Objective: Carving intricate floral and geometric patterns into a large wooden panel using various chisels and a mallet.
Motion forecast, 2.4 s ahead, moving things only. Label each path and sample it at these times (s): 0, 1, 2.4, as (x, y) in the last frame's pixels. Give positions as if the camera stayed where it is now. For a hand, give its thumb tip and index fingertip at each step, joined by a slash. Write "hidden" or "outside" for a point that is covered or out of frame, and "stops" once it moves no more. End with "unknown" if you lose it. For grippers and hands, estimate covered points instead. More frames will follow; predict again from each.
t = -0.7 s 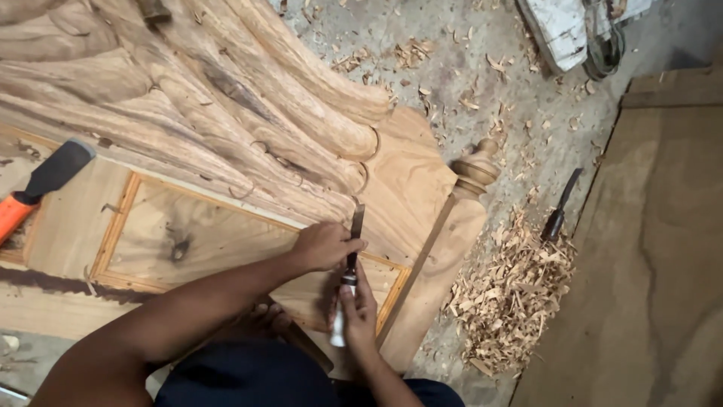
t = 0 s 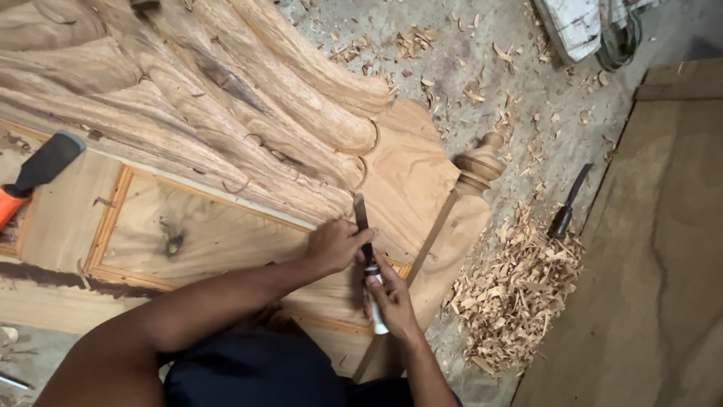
white-handled wood chisel: (371, 266) (401, 254) (372, 258)
left hand: (375, 232)/(361, 252) (356, 223)/(351, 222) (371, 222)/(360, 244)
right hand: (369, 280)/(373, 250) (396, 278)/(396, 246) (370, 271)/(371, 243)

